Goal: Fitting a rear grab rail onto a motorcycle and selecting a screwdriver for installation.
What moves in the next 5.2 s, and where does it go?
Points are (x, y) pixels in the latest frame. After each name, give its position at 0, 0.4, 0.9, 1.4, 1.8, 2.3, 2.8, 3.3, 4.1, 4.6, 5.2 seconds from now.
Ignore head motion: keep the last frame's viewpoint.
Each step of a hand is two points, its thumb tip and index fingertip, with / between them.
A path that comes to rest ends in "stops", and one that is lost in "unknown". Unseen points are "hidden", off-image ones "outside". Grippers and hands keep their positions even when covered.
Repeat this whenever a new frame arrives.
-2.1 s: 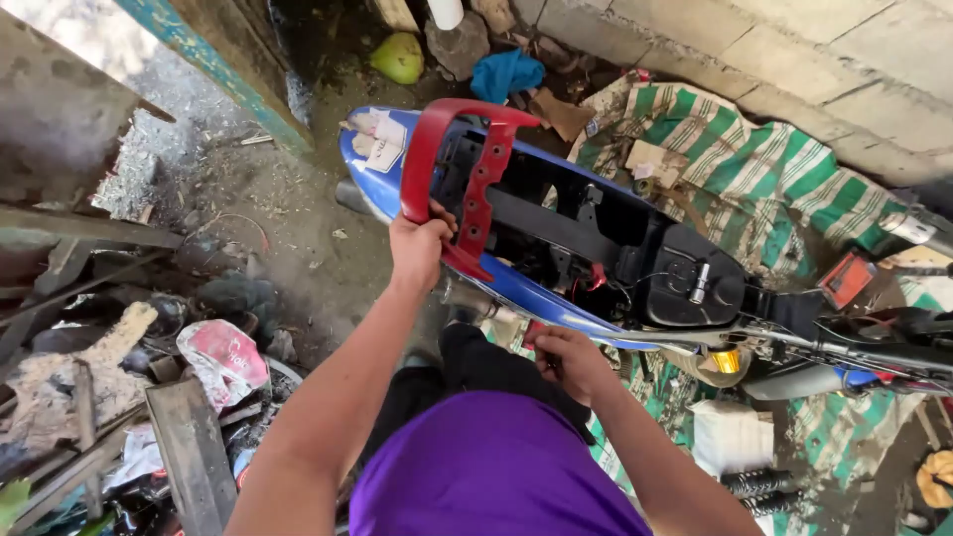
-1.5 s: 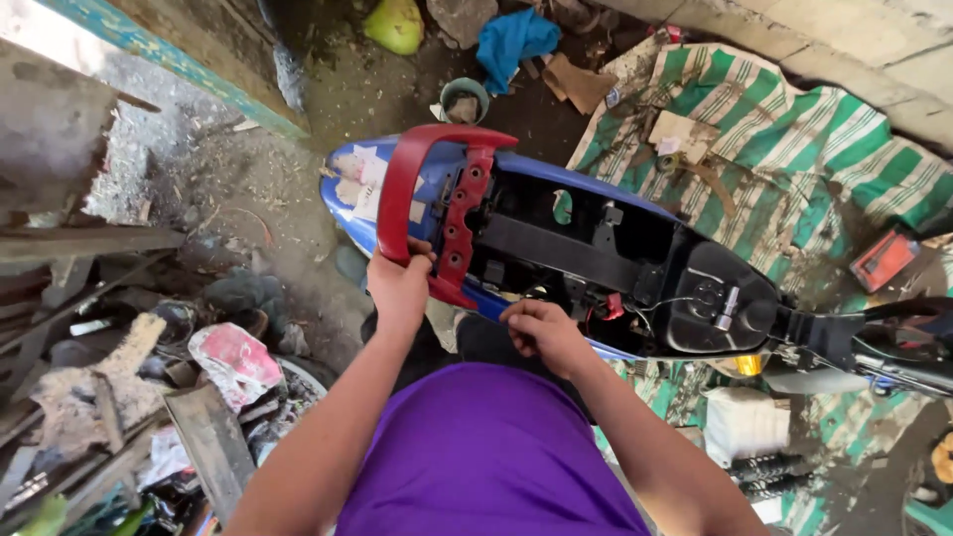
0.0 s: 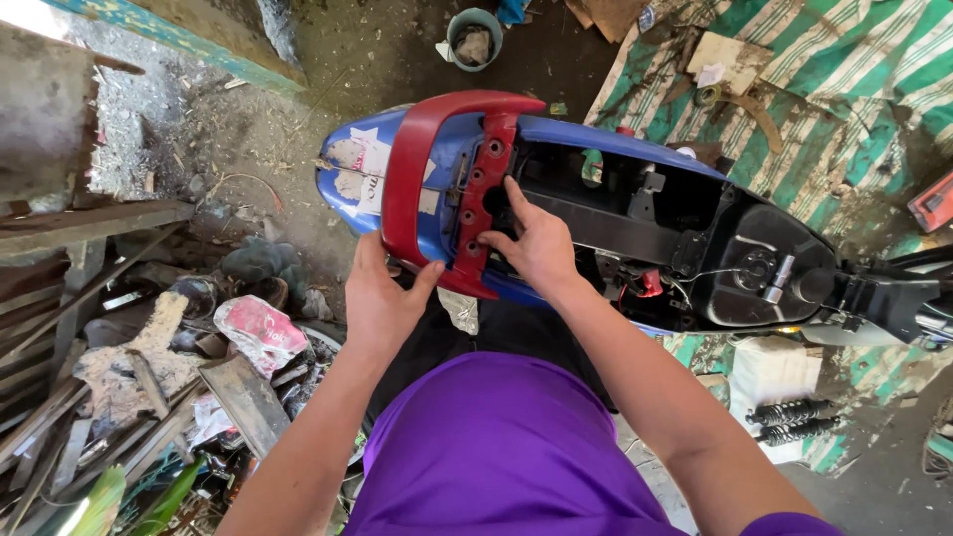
red grab rail: (404, 179) (466, 187) (509, 188) (413, 183) (408, 181) (405, 179) (487, 187) (596, 197) (606, 206) (578, 193) (423, 167)
left hand: (438, 265)/(393, 238) (472, 279)/(429, 215) (499, 292)/(481, 234) (424, 266)/(387, 225) (423, 259)/(404, 228) (421, 260)/(408, 228) (488, 293)/(467, 262) (561, 299)/(565, 280) (418, 250)/(301, 173) (424, 251)/(303, 171) (417, 235)/(301, 174)
right hand: (481, 238)/(508, 178) (489, 245)/(509, 188) (488, 242)/(498, 195) (486, 245)/(504, 187) (480, 241)/(502, 186) (477, 242)/(500, 186) (487, 239)/(509, 189) (604, 245)/(538, 230) (631, 234)/(571, 262) (564, 278)/(544, 260) (402, 217)/(414, 214)

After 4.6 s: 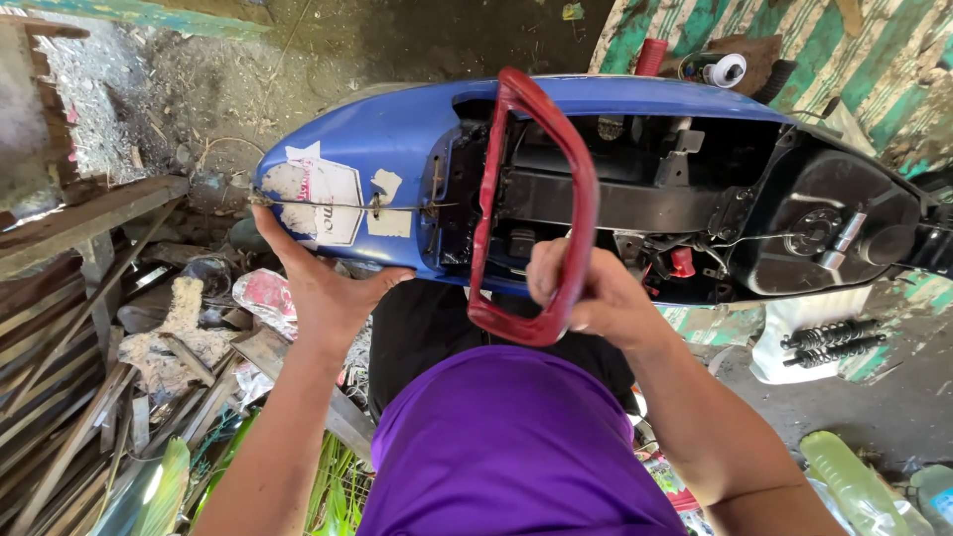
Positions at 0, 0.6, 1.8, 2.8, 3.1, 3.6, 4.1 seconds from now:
red grab rail: (585, 201) (387, 187) (341, 220) stops
single metal bolt: hidden hidden (526, 243) (465, 177) (461, 179) hidden hidden
right hand: (567, 330)/(544, 293) (363, 273)/(379, 259) (565, 264)/(511, 216) (465, 179)/(465, 168) (459, 179)/(460, 170) (462, 177)/(460, 169) (472, 187)/(466, 170)

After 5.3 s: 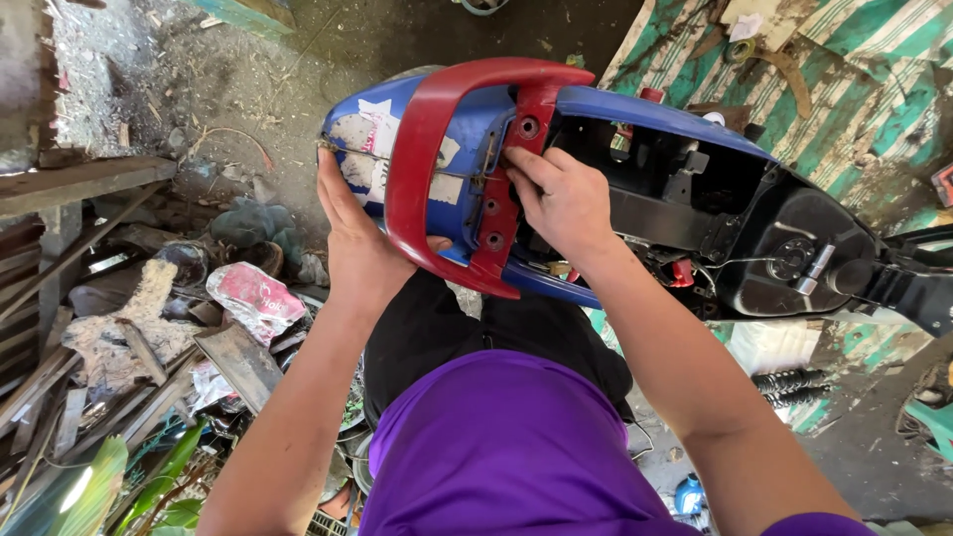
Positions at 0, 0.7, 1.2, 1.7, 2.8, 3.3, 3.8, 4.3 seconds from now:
red grab rail: (411, 167) (411, 167) (411, 167) (411, 167) (411, 167) (411, 167) (420, 163) (573, 168)
handful of dark bolts: hidden hidden hidden (570, 174) hidden (570, 203) hidden hidden
right hand: (511, 172)/(507, 155) (509, 165)/(506, 157) (510, 168)/(506, 158) (544, 170)/(538, 148) (559, 223)/(547, 218) (548, 202)/(543, 195) (475, 292)/(438, 254) (565, 277)/(534, 264)

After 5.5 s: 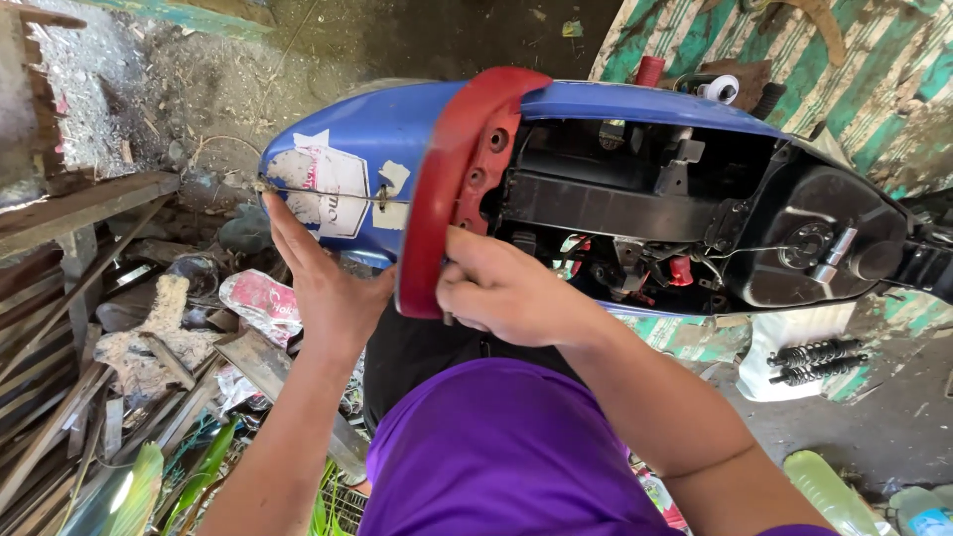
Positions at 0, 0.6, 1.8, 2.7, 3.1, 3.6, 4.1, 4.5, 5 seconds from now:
red grab rail: (436, 194) (369, 187) (367, 196) stops
left hand: (410, 260)/(265, 191) (386, 245)/(262, 202) (419, 260)/(260, 195) stops
right hand: (443, 298)/(419, 287) (388, 274)/(376, 269) (472, 189)/(467, 179) (464, 179)/(472, 169) (469, 187)/(467, 172) (472, 183)/(476, 175) (474, 191)/(493, 181) (471, 179)/(476, 177) (465, 180)/(474, 172)

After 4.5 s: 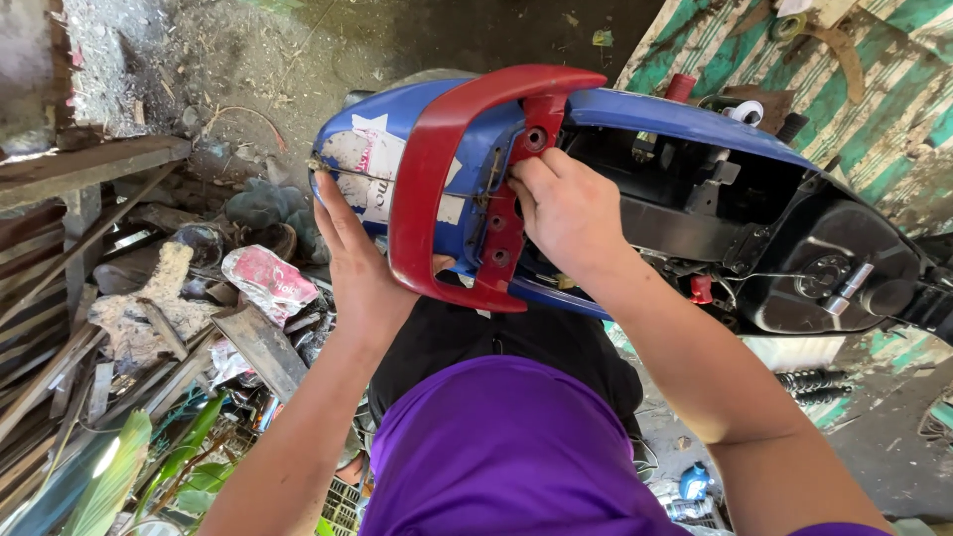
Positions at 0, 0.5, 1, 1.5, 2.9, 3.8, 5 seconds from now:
right hand: (514, 178)/(520, 177) (509, 179)/(519, 171) (516, 178)/(516, 162) (504, 175)/(514, 168) (506, 179)/(503, 163) (512, 174)/(509, 167) (591, 248)/(576, 218)

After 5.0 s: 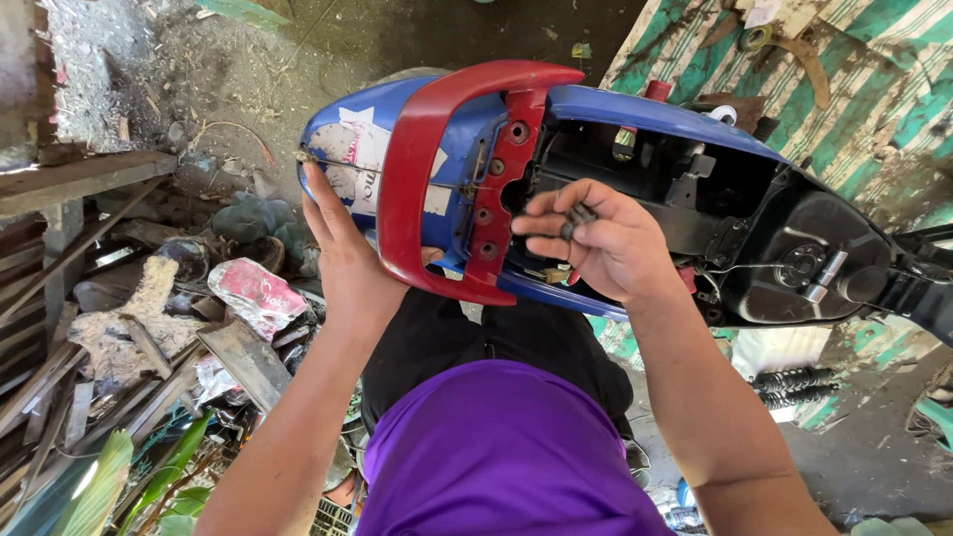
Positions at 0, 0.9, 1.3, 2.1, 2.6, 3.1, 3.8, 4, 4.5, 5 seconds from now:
handful of dark bolts: (576, 220) (568, 223) (535, 230) (669, 229) hidden hidden (540, 357) (527, 381) hidden hidden
left hand: (447, 249)/(298, 163) (446, 247)/(297, 161) (445, 249)/(298, 167) (448, 244)/(301, 160) (447, 240)/(299, 164) (453, 244)/(304, 168) (427, 250)/(312, 185) (407, 271)/(302, 222) (384, 346)/(317, 300) (379, 356)/(316, 323)
right hand: (575, 238)/(560, 209) (532, 214)/(537, 218) (516, 239)/(507, 222) (668, 211)/(667, 197) (644, 206)/(643, 193) (605, 253)/(597, 239) (521, 359)/(513, 352) (510, 382)/(501, 362) (540, 318)/(533, 281) (553, 250)/(519, 197)

